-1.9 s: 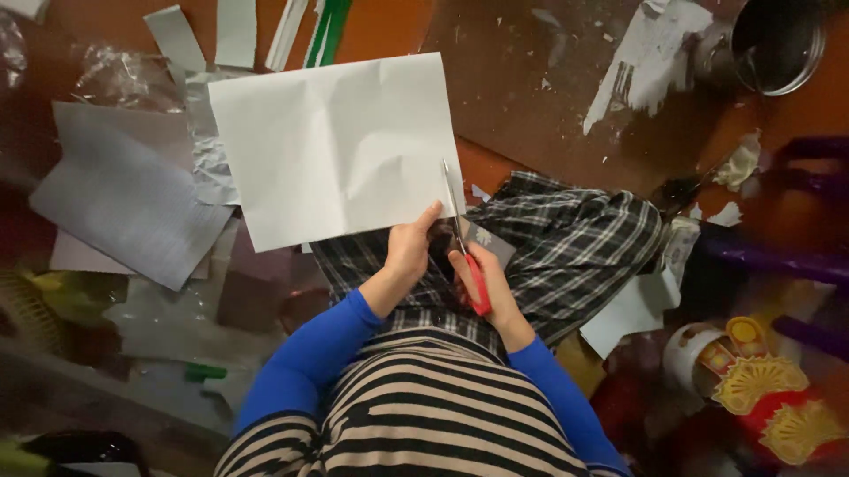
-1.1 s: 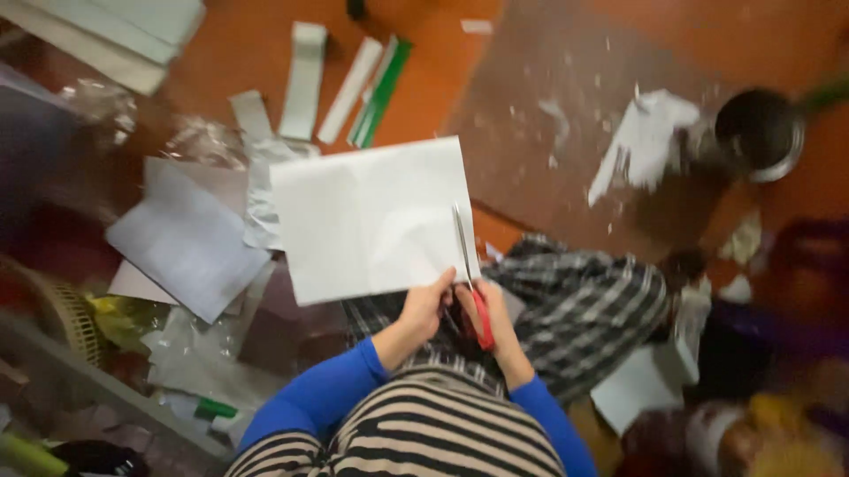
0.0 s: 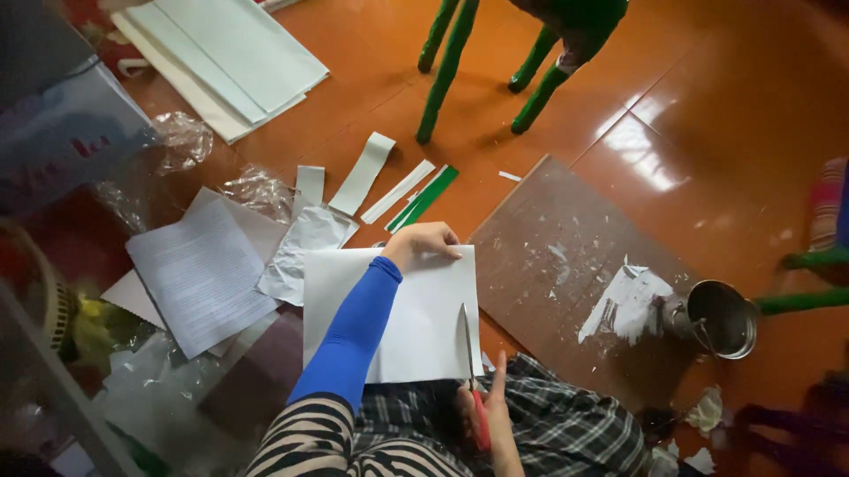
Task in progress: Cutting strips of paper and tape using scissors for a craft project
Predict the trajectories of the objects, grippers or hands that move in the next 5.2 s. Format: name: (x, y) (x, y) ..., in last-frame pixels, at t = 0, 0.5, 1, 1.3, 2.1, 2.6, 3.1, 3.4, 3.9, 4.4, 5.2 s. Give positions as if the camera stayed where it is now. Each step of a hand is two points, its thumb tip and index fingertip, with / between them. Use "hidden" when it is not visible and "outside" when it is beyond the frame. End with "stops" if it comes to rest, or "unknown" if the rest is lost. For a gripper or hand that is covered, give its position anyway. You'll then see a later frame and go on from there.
red-handled scissors: (474, 384) (483, 381) (484, 367) (480, 370) (476, 356) (473, 355) (470, 340) (471, 339) (472, 335) (486, 327) (533, 361)
large white paper sheet: (395, 315) (400, 316) (400, 322) (400, 314) (398, 328) (395, 324) (396, 323) (395, 325) (395, 334) (409, 334) (205, 270)
narrow white paper strip: hidden hidden hidden hidden hidden hidden hidden hidden hidden (483, 263) (479, 286)
left hand: (461, 256)/(456, 259) (460, 256)/(451, 260) (461, 258)/(460, 259) (459, 259)/(458, 260) (465, 268)/(461, 270) (461, 263)/(459, 266) (464, 263)/(458, 269) (464, 260)/(461, 268) (469, 268)/(463, 275) (435, 280)/(440, 274) (156, 280)/(90, 278)
right hand: (462, 389)/(506, 355) (475, 395)/(481, 364) (471, 378)/(466, 372) (465, 373)/(462, 367) (462, 360)/(461, 347) (458, 357)/(458, 345) (454, 339)/(455, 326) (453, 340)/(457, 328) (455, 336)/(457, 327) (472, 337)/(479, 330) (519, 363)/(516, 361)

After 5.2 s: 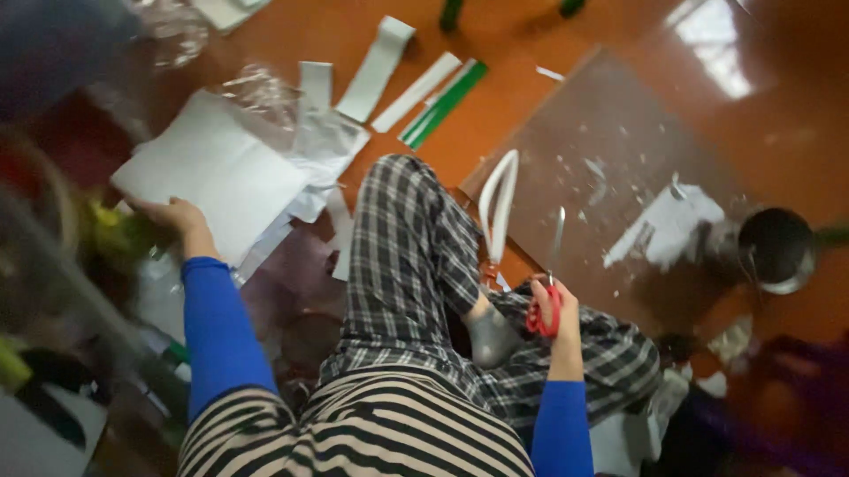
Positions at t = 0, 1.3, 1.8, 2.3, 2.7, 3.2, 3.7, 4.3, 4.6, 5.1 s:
red-handled scissors: (550, 281) (527, 296) (514, 317) (519, 308) (515, 292) (562, 281) (479, 275) (468, 272) (464, 277) (463, 278)
narrow white paper strip: (499, 201) (520, 190) (498, 241) (509, 254) (511, 251) (513, 268) (463, 122) (470, 173) (461, 156) (460, 166)
left hand: (162, 188)/(95, 185) (507, 200)/(506, 203) (503, 266)/(545, 213) (511, 276)/(482, 273) (512, 259)/(486, 272) (484, 280)/(485, 272) (467, 129)/(484, 126) (468, 160)/(490, 171) (459, 127)/(480, 141) (462, 142)/(480, 151)
right hand: (535, 282)/(533, 280) (557, 331)/(493, 287) (544, 342)/(477, 304) (565, 345)/(484, 296) (555, 317)/(489, 288) (529, 269)/(557, 246) (463, 296)/(461, 263) (449, 280)/(457, 261) (441, 287)/(452, 272) (443, 285)/(452, 264)

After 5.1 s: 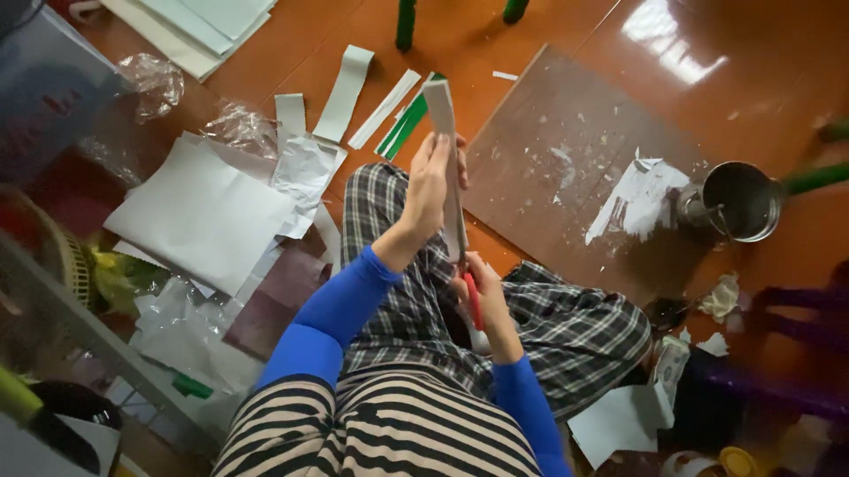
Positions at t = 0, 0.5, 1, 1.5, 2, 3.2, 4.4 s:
red-handled scissors: (466, 269) (469, 263) (466, 269) (470, 264) (491, 252) (466, 267) (472, 267)
narrow white paper strip: (447, 159) (455, 185) (454, 211) (463, 232) (483, 203) (454, 155) (465, 181)
left hand: (445, 135)/(463, 142) (450, 148)/(469, 158) (444, 150)/(444, 168) (461, 171)/(461, 187) (471, 230)/(473, 230) (455, 141)/(471, 154) (469, 150)/(479, 159)
right hand: (447, 278)/(453, 258) (448, 267)/(455, 258) (447, 274)/(455, 263) (450, 264)/(458, 254) (473, 251)/(474, 242) (443, 272)/(455, 255) (447, 266)/(461, 261)

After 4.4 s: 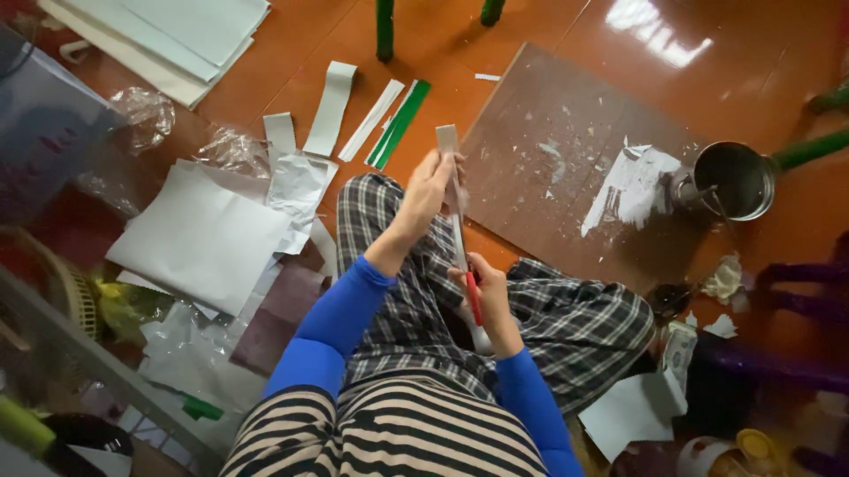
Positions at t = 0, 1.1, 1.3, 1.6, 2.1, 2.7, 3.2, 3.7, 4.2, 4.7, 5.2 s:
red-handled scissors: (468, 270) (473, 273) (481, 272) (483, 268) (482, 262) (539, 243) (561, 244) (547, 241) (536, 240) (621, 289) (568, 395)
narrow white paper strip: (452, 186) (466, 210) (481, 225) (477, 224) (462, 201) (505, 257) (481, 171) (385, 103) (378, 119) stops
left hand: (453, 155)/(464, 163) (465, 182)/(461, 181) (483, 205)/(479, 203) (481, 208)/(475, 210) (461, 185)/(459, 181) (518, 253)/(504, 255) (467, 195)/(473, 189) (385, 136)/(378, 128) (387, 155)/(381, 151) (438, 221)/(414, 221) (434, 227)/(410, 215)
right hand: (444, 271)/(457, 265) (455, 274)/(457, 260) (463, 264)/(465, 259) (462, 265)/(470, 265) (469, 271)/(477, 247) (512, 251)/(519, 238) (548, 240)/(552, 237) (536, 250)/(541, 242) (524, 248)/(523, 243) (591, 289)/(612, 284) (552, 374)/(557, 369)

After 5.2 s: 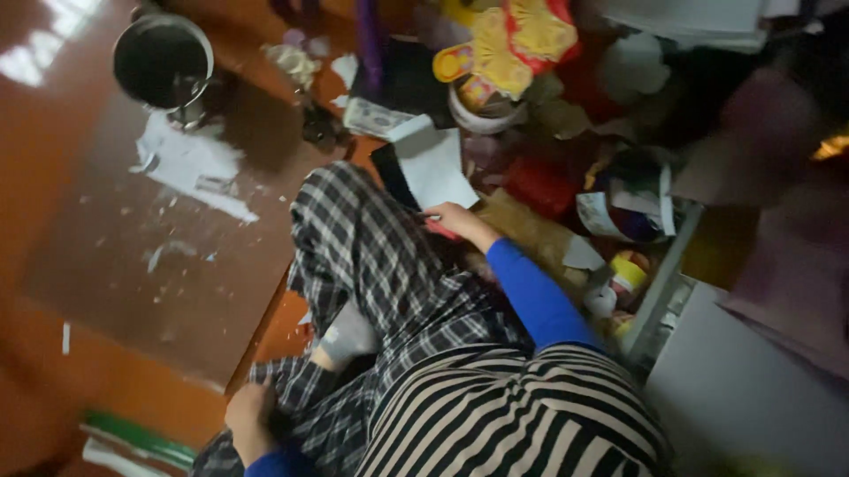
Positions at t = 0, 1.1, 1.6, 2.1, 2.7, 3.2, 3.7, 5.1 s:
wide yellow strip with beige backing: hidden hidden hidden hidden hidden hidden (330, 265) (333, 359)
left hand: (271, 371)/(261, 395) (305, 356)/(299, 364) (371, 253)/(362, 228) (359, 251)/(353, 227) (370, 248)/(364, 226) (367, 246)/(361, 224) (295, 257)/(328, 232) (304, 335)/(292, 320)
right hand: (421, 227)/(418, 219) (403, 154)/(407, 156) (429, 8)/(424, 9) (422, 9)/(417, 7) (413, 42)/(408, 38) unknown

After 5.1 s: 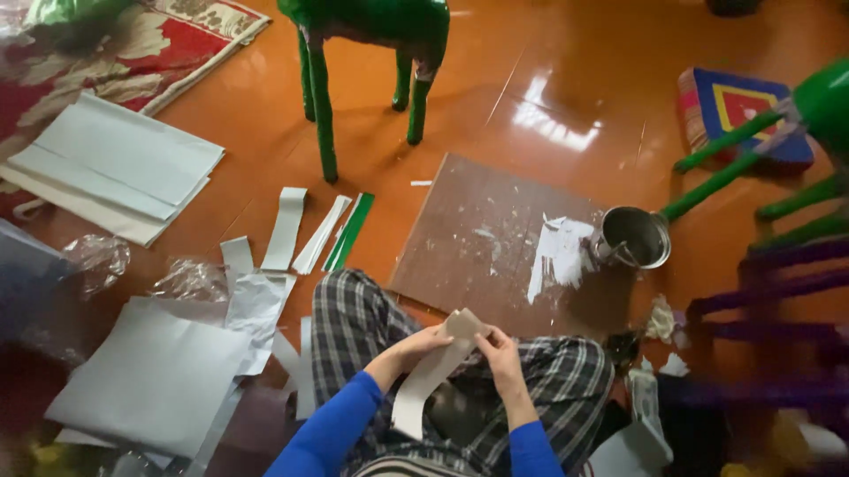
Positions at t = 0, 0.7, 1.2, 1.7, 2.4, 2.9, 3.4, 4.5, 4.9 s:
red-handled scissors: (583, 458) (583, 458) (583, 458) (583, 458) hidden hidden (544, 392) (467, 361) (468, 349)
wide yellow strip with beige backing: (438, 367) (422, 315) (414, 279) (422, 299) (420, 285) (421, 285) (431, 284) (427, 288) (435, 312)
left hand: (462, 341)/(464, 326) (426, 288)/(431, 279) (353, 214)/(375, 206) (373, 222)/(375, 224) (400, 247)/(393, 235) (407, 249)/(403, 234) (427, 255)/(432, 231) (427, 272)/(440, 243) (443, 305)/(463, 286)
right hand: (472, 332)/(473, 325) (487, 312)/(489, 307) (519, 313)/(520, 309) (506, 323)/(508, 311) (580, 442)/(577, 448) (590, 456)/outside (530, 404)/(528, 389) (480, 377)/(446, 371) (502, 355)/(445, 352)

